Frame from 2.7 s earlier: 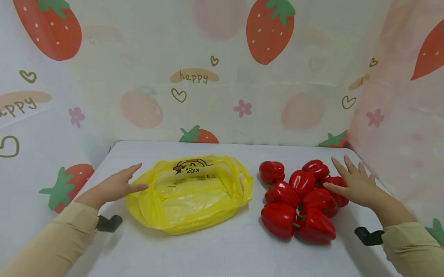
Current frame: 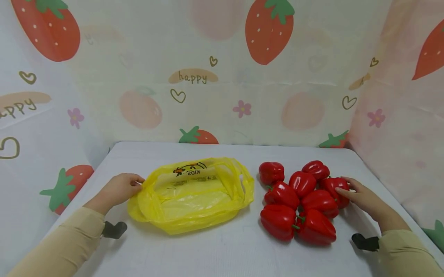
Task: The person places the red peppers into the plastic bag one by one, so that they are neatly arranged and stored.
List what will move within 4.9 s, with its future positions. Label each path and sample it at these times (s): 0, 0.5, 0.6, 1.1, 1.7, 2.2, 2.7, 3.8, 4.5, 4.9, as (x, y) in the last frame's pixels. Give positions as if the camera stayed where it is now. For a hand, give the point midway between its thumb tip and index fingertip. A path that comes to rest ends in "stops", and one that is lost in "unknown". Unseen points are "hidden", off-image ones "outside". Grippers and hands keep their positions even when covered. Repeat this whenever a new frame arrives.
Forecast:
red bell pepper: (336, 192) (336, 192) (336, 192) (335, 191) (335, 192) (340, 187) (336, 175) (289, 159) (252, 158) (235, 160)
right hand: (327, 181) (327, 183) (326, 183) (324, 182) (324, 183) (330, 179) (326, 167) (283, 152) (248, 151) (231, 153)

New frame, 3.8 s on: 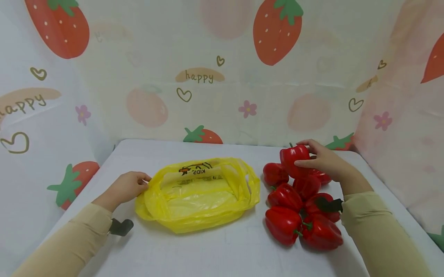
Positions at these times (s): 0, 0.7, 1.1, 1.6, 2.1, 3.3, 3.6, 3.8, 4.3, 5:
red bell pepper: (295, 160) (258, 158) (241, 160) (216, 164) (194, 172) (174, 186) stops
right hand: (288, 153) (253, 152) (236, 153) (214, 157) (192, 164) (172, 177) (173, 179) (174, 179) (177, 177) (179, 180)

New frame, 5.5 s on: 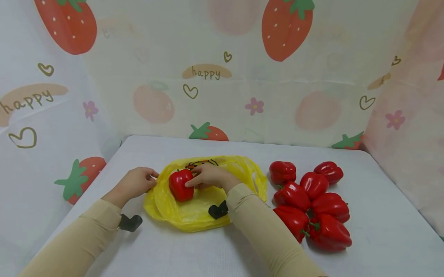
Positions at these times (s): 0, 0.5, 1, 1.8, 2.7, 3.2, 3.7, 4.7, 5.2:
right hand: (189, 176) (197, 169) (209, 160) (248, 148) (299, 157) (318, 170) (330, 186) (327, 202) (328, 201)

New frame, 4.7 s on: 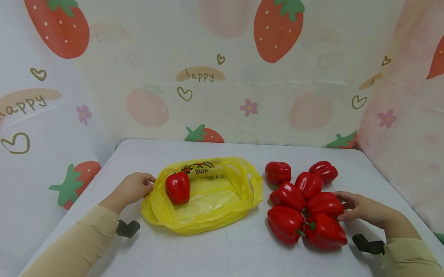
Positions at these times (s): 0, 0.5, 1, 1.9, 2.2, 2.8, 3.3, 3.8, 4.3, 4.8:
red bell pepper: (325, 205) (326, 204) (334, 198) (337, 192) (337, 193) (337, 195) (337, 195) (345, 183) (337, 173) (315, 160)
right hand: (322, 201) (323, 200) (329, 191) (328, 183) (329, 183) (329, 187) (330, 189) (336, 179) (329, 166) (310, 154)

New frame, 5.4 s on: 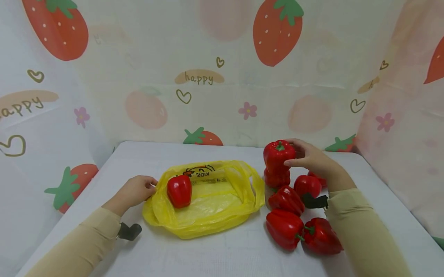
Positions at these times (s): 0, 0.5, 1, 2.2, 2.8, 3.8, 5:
red bell pepper: (279, 156) (251, 159) (225, 162) (205, 181) stops
right hand: (275, 152) (248, 153) (224, 155) (205, 171) (202, 174) (204, 172) (211, 172)

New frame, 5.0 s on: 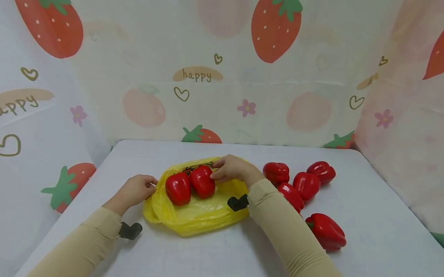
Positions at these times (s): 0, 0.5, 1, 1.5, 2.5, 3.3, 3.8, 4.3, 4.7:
right hand: (210, 170) (218, 161) (241, 153) (268, 150) (313, 158) (324, 169) (317, 172) stops

